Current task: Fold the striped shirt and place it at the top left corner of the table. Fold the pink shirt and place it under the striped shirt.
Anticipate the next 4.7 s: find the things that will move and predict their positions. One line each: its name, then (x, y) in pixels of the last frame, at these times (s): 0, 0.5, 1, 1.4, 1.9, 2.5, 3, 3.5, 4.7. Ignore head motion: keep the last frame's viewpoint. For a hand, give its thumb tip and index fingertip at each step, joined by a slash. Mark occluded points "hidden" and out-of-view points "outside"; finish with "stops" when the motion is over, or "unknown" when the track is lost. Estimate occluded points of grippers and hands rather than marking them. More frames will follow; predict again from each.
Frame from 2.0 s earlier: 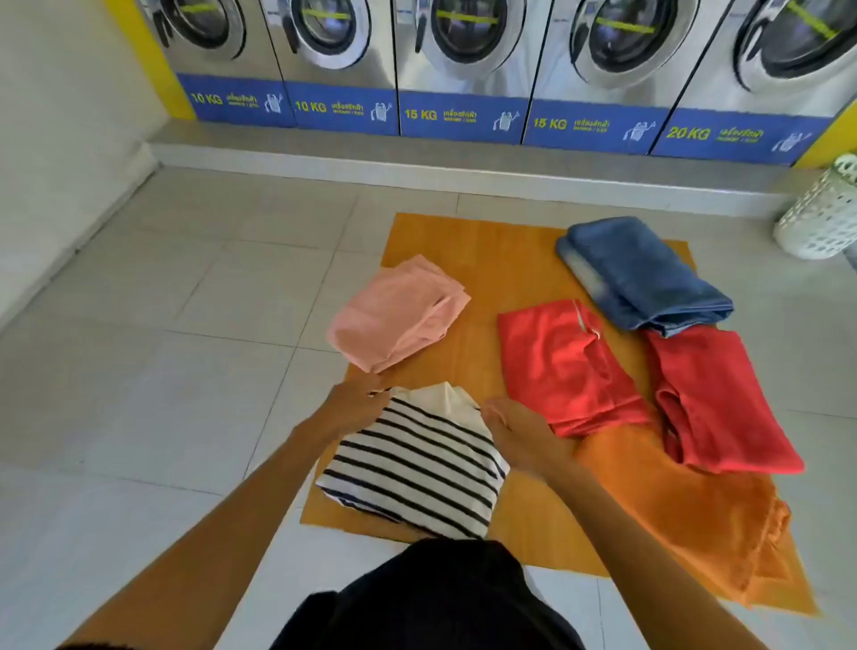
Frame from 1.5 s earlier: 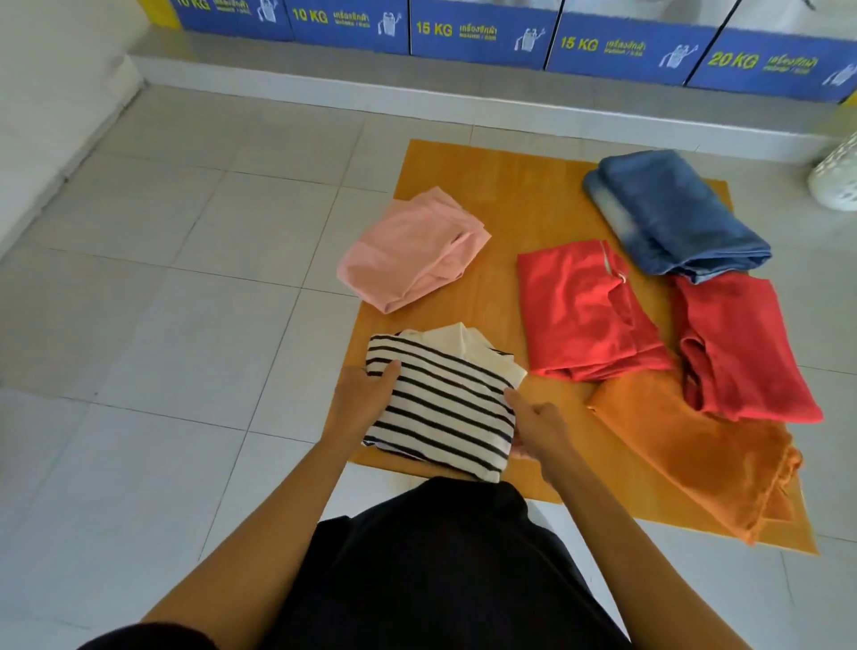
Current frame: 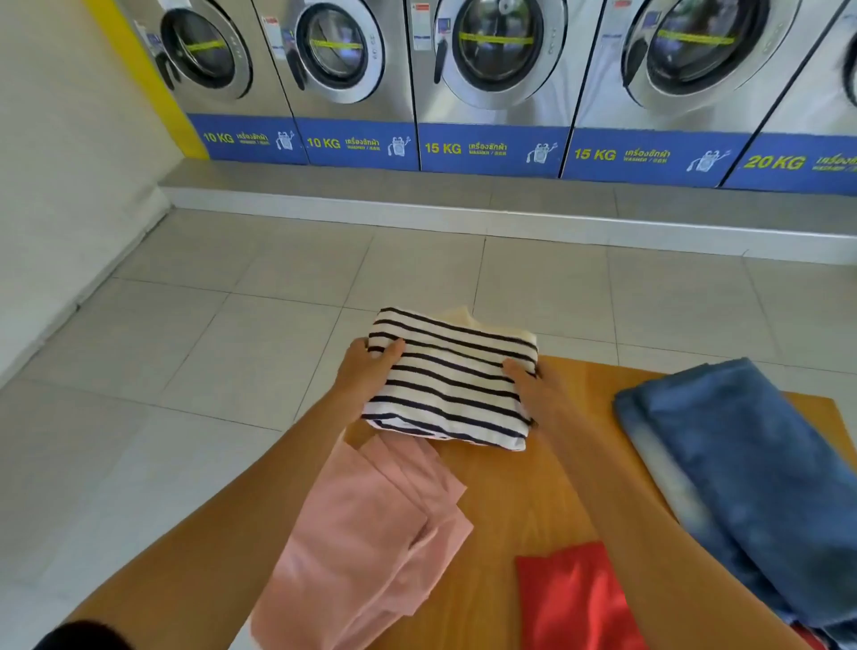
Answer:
pink shirt: (368, 539) (368, 539) (359, 545) (353, 609) outside outside outside outside (414, 510)
left hand: (404, 339)/(383, 342) (370, 389)/(345, 369) (264, 589)/(249, 589) (307, 620)/(272, 622) outside outside outside outside (335, 470)/(329, 477)
right hand: (508, 359)/(512, 359) (502, 385)/(513, 380) (422, 450)/(445, 478) (422, 561)/(449, 539) outside/(456, 611) outside outside outside (477, 507)/(502, 490)

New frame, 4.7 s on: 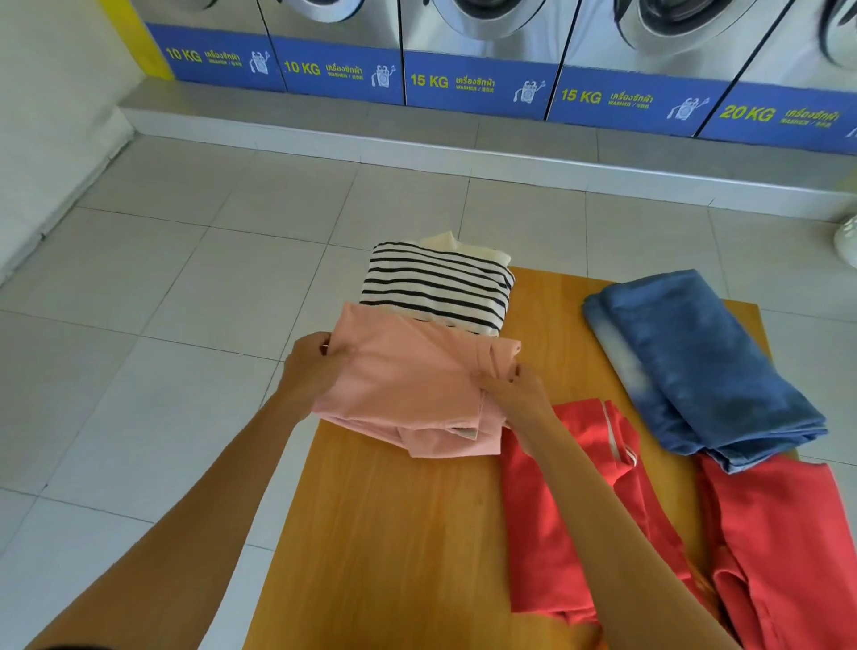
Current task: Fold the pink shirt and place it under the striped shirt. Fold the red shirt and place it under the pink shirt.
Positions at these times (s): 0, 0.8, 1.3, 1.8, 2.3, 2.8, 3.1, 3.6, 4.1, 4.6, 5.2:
red shirt with zipper: (569, 516) (569, 516) (571, 556) (440, 588) (387, 527) stops
plain red shirt: (783, 552) (783, 552) (783, 552) (783, 552) (783, 552) (783, 552) (783, 552) (783, 552) (783, 552) (767, 556) (747, 550)
left hand: (350, 349)/(344, 357) (507, 405)/(516, 399) (552, 524)/(526, 462) (413, 572)/(380, 544) (324, 471)/(320, 479) (328, 491)/(299, 481) (361, 543)/(337, 501) (545, 649)/(547, 621) outside/(712, 648) outside/(751, 639) (793, 644)/(745, 631)
right hand: (470, 376)/(489, 369) (593, 514)/(601, 505) (614, 587)/(644, 608) (493, 574)/(527, 573) (457, 483)/(467, 506) (461, 491)/(473, 491) (499, 561)/(498, 558) outside outside outside outside/(837, 613)

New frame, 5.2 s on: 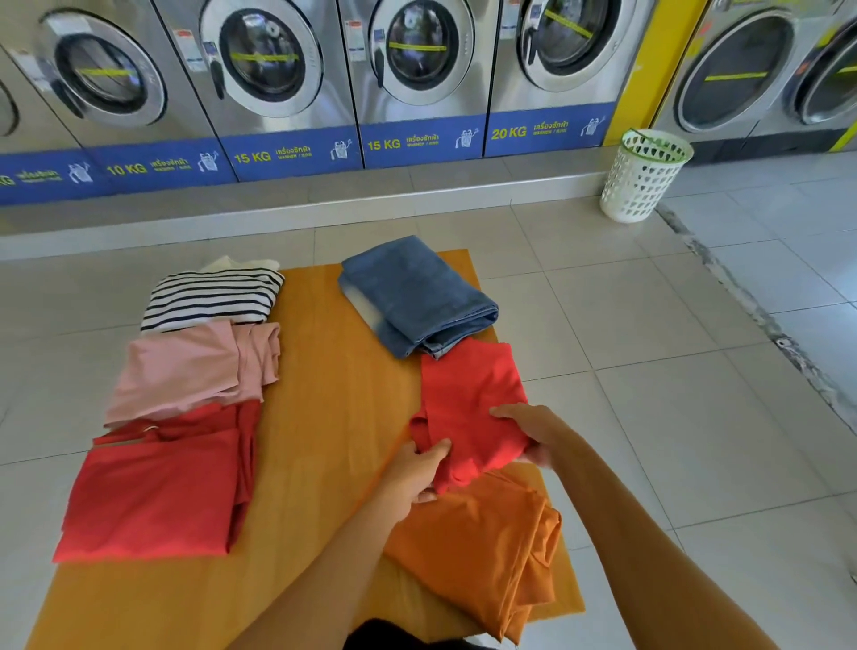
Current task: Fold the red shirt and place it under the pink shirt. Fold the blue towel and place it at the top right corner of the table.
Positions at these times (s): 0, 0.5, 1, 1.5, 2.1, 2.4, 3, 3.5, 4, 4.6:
plain red shirt: (470, 409) (424, 408) (365, 475) (310, 485) (143, 620) (135, 621) (135, 632) (131, 636) (104, 596) (104, 596)
left hand: (450, 438)/(440, 450) (353, 405)/(397, 411) (331, 493)/(331, 490) (241, 516)/(252, 498) (24, 598)/(53, 600) (28, 573)/(39, 584) (33, 594)/(46, 598) (43, 565)/(44, 528) (181, 445)/(190, 416) (332, 319)/(330, 305)
right hand: (484, 415)/(500, 416) (423, 411)/(436, 405) (418, 437)/(429, 454) (388, 397)/(354, 432) (179, 606)/(200, 583) (175, 616)/(198, 596) (173, 616)/(208, 616) (205, 553)/(240, 553) (284, 443)/(292, 458) (443, 323)/(441, 342)

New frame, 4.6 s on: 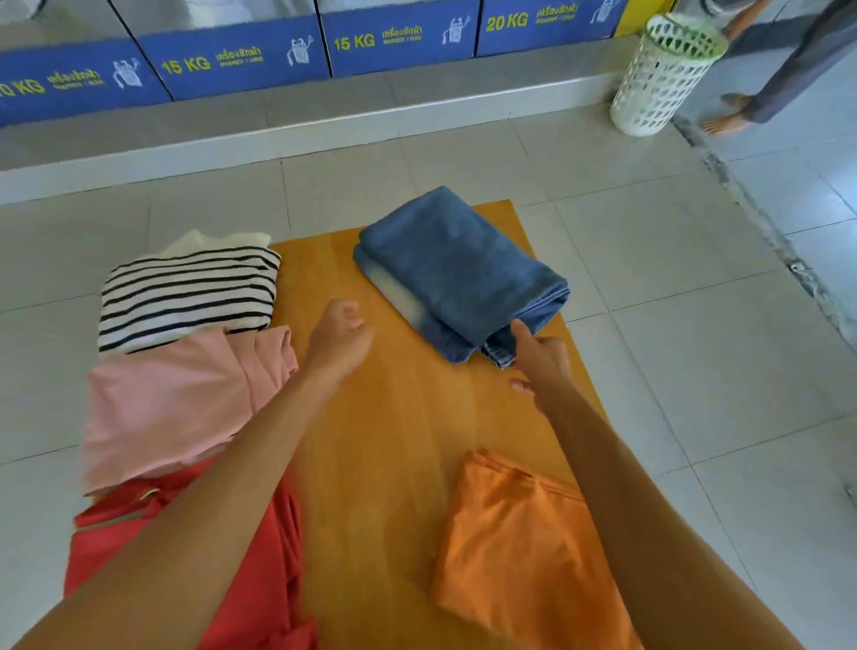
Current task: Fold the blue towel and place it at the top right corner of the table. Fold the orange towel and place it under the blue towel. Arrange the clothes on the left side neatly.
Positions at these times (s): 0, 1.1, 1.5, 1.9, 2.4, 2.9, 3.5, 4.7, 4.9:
pink shirt: (185, 402) (185, 402) (185, 402) (185, 402) (185, 402) (185, 402) (185, 402) (166, 409) (155, 412)
folded blue denim cloth: (459, 275) (381, 265) (358, 269) stops
orange cloth: (529, 556) (529, 556) (529, 556) (529, 556) (551, 565) (515, 557) (387, 391) (374, 398) (374, 398)
left hand: (368, 327)/(358, 302) (313, 273)/(298, 282) (297, 287)/(279, 297) (337, 350)/(298, 325) (482, 538)/(447, 509) (439, 542)/(440, 552) (314, 392)/(316, 392) (67, 445)/(62, 429) (79, 451)/(70, 437)
right hand: (515, 320)/(510, 342) (425, 232)/(430, 245) (398, 239)/(409, 250) (424, 272)/(444, 268) (599, 514)/(646, 494) (573, 542)/(582, 552) (436, 343)/(448, 351) (228, 384)/(255, 393) (207, 382)/(267, 376)

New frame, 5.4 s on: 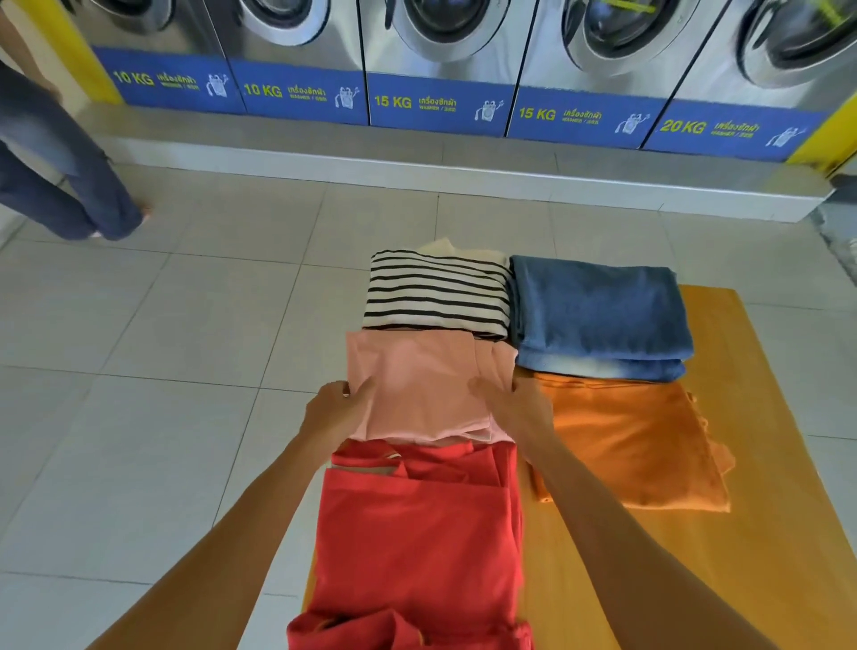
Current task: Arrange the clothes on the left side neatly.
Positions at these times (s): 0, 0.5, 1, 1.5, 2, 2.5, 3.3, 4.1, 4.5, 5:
pink shirt: (428, 386) (433, 347) (444, 281) (445, 274) (447, 313) stops
red shirt with zipper: (418, 536) (418, 536) (418, 536) (418, 536) (419, 524) (425, 520) (452, 252) (449, 266) (448, 288) (448, 288)
plain red shirt: (402, 635) (402, 635) (402, 635) (402, 635) (402, 635) (402, 635) (402, 635) (402, 635) (402, 635) outside
left hand: (373, 375)/(360, 395) (371, 348)/(365, 343) (386, 278)/(373, 270) (360, 326)/(346, 322) (349, 504)/(322, 510) (372, 475)/(357, 482) (384, 206)/(388, 229) (344, 285)/(357, 298) (313, 529)/(319, 529) outside
right hand: (474, 382)/(485, 384) (490, 331)/(503, 325) (505, 272)/(517, 278) (509, 297)/(519, 295) (473, 496)/(501, 497) (477, 486)/(487, 479) (509, 210)/(512, 226) (524, 267)/(526, 273) (539, 487)/(535, 488) outside

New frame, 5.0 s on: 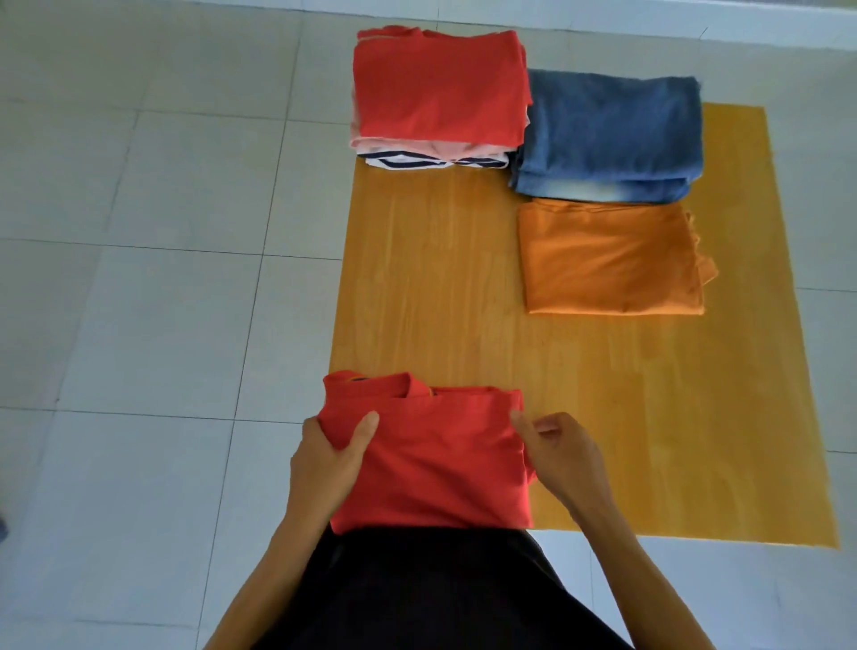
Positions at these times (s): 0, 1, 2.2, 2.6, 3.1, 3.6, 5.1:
plain red shirt: (428, 453) (423, 441) (470, 7) outside (444, 51) (444, 65) (442, 69)
left hand: (373, 409)/(333, 419) (352, 388)/(340, 397) outside outside outside/(363, 18) outside/(354, 45) (521, 218)/(508, 244)
right hand: (517, 410)/(534, 425) (478, 395)/(478, 412) outside outside outside/(502, 6) (521, 7)/(520, 50) (662, 202)/(683, 217)

